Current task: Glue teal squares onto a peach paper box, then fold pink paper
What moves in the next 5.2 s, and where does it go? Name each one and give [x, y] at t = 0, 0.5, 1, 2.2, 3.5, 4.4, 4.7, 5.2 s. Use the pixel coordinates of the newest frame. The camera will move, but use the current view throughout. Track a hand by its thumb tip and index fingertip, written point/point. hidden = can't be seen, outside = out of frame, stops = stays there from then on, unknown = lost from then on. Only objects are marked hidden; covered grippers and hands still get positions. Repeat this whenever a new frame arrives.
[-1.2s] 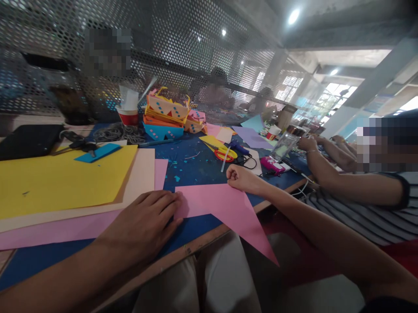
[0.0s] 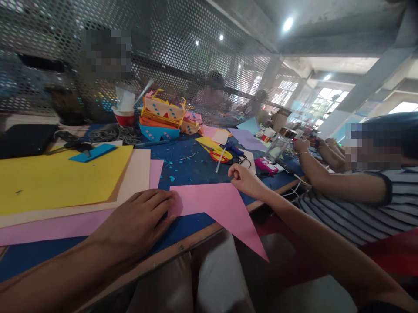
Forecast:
pink paper folded into a triangle: [221, 204] [228, 192] [211, 213] [144, 251] [159, 247] [155, 255] stops
pink rectangular paper strip: hidden hidden hidden [199, 203] [206, 211] [204, 208] [203, 210] [203, 205]
left hand: [177, 214]/[179, 201] [172, 206]/[180, 192] [169, 187]/[160, 163] [160, 191]/[166, 183] [176, 207]/[174, 184] [176, 212]/[172, 183] stops
right hand: [234, 182]/[230, 177] [188, 216]/[181, 204] [196, 171]/[197, 178] [184, 163]/[172, 156] [187, 167]/[185, 166] [189, 171]/[185, 167] [191, 175]/[185, 179] [193, 178]/[187, 180]

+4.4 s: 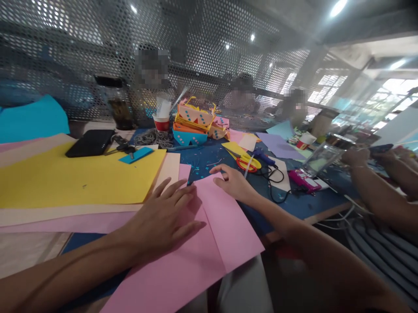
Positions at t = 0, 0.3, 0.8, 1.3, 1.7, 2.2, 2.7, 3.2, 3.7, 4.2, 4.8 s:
pink paper folded into a triangle: [180, 265] [180, 264] [180, 266] [177, 267] [176, 266] [174, 264] [178, 262] [179, 262] [180, 262] [181, 263] [197, 199]
pink rectangular paper strip: [229, 222] [228, 224] [228, 220] [227, 220] [228, 221] [227, 213] [227, 215] [227, 216] [228, 217] [228, 214] [228, 208]
left hand: [202, 223]/[198, 191] [202, 223]/[199, 193] [201, 224]/[198, 194] [200, 224]/[198, 194] [199, 224]/[198, 194] [200, 228]/[205, 205] [203, 235]/[206, 204] [201, 235]/[209, 209] [201, 235]/[209, 209] [202, 238]/[210, 219] [206, 246]/[215, 223]
right hand: [216, 179]/[211, 174] [217, 184]/[211, 187] [219, 188]/[213, 189] [223, 192]/[216, 194] [227, 196]/[219, 197] [232, 193]/[226, 194] [233, 198]/[225, 198] [234, 200]/[228, 199] [236, 202]/[231, 204] [239, 207]/[232, 208] [240, 206]/[235, 205]

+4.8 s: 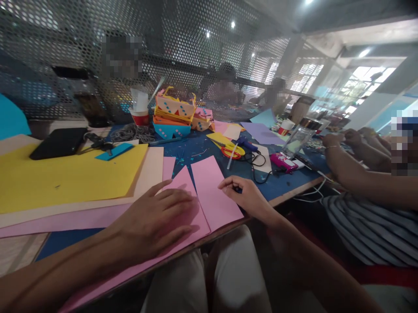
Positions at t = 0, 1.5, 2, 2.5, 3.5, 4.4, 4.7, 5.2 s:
pink rectangular paper strip: [214, 192] [214, 189] [216, 190] [216, 191] [219, 193] [221, 192] [221, 188] [222, 189]
left hand: [192, 227]/[200, 206] [194, 238]/[208, 218] [192, 236]/[206, 221] [192, 236]/[206, 220] [190, 234]/[206, 221] [190, 233]/[206, 223] [191, 230]/[209, 220] [193, 237]/[210, 220]
right hand: [224, 189]/[219, 189] [226, 192]/[221, 191] [228, 196]/[222, 196] [229, 195]/[221, 196] [231, 201]/[227, 199] [234, 205]/[229, 202] stops

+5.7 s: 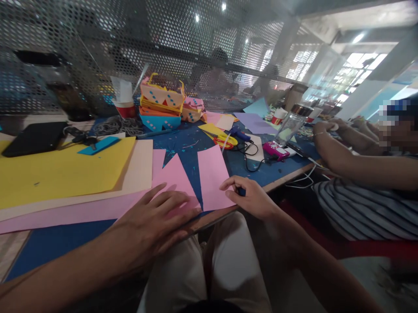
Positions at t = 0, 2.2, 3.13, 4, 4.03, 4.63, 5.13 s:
pink paper folded into a triangle: [175, 180] [169, 183] hidden [172, 205] stops
pink rectangular paper strip: [214, 177] [218, 112] [218, 117] stops
left hand: [185, 227]/[202, 210] [181, 218]/[197, 208] unknown
right hand: [229, 191]/[221, 190] [205, 114]/[205, 120] [172, 165]/[179, 155] [175, 162]/[177, 152] [175, 162]/[177, 152] [175, 162]/[175, 155] [173, 163]/[177, 152]

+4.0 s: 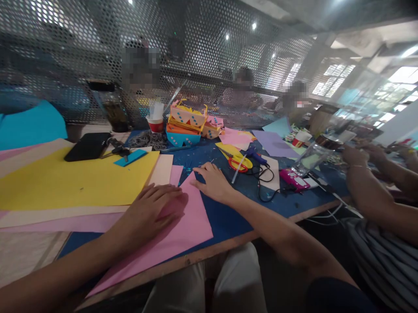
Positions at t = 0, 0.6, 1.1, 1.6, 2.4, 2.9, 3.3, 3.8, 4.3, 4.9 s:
pink paper folded into a triangle: [182, 226] [181, 227] [181, 228] [182, 227] [178, 232] [169, 245] [168, 242] [169, 245] [173, 248] [174, 249]
left hand: [181, 213]/[184, 194] [180, 213]/[185, 193] [181, 214]/[184, 193] [181, 213]/[185, 195] [180, 211]/[184, 190] [173, 196]/[172, 194] [171, 192]/[167, 194] [173, 194]/[170, 196] [174, 195]/[171, 199] [175, 197]/[172, 203]
right hand: [190, 181]/[193, 171] [190, 182]/[191, 173] [188, 182]/[193, 171] [194, 174]/[194, 173] [195, 170]/[195, 172] [187, 167]/[188, 168] [183, 170]/[186, 181] [177, 177]/[188, 181] [176, 181]/[184, 184] [172, 183]/[182, 186]

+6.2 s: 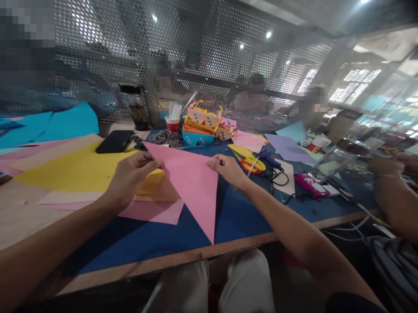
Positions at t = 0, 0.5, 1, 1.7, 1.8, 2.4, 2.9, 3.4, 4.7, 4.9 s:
pink paper folded into a triangle: [195, 181] [201, 181] [203, 182] [208, 181] [209, 181] [203, 180] [207, 196] stops
left hand: [166, 163]/[160, 164] [169, 163]/[164, 165] [162, 159]/[160, 162] [166, 164]/[162, 168] [168, 166]/[163, 167] [173, 170]/[170, 166] [186, 218]/[194, 208] [192, 225]/[196, 224] [195, 219]/[189, 224] [195, 218]/[189, 223]
right hand: [205, 163]/[209, 167] [208, 161]/[210, 161] [211, 159]/[212, 161] [213, 158]/[214, 158] [215, 157]/[216, 153] [208, 192]/[210, 191] [214, 213]/[215, 212] [215, 220]/[216, 218] [215, 221]/[218, 219] [216, 220]/[219, 218]

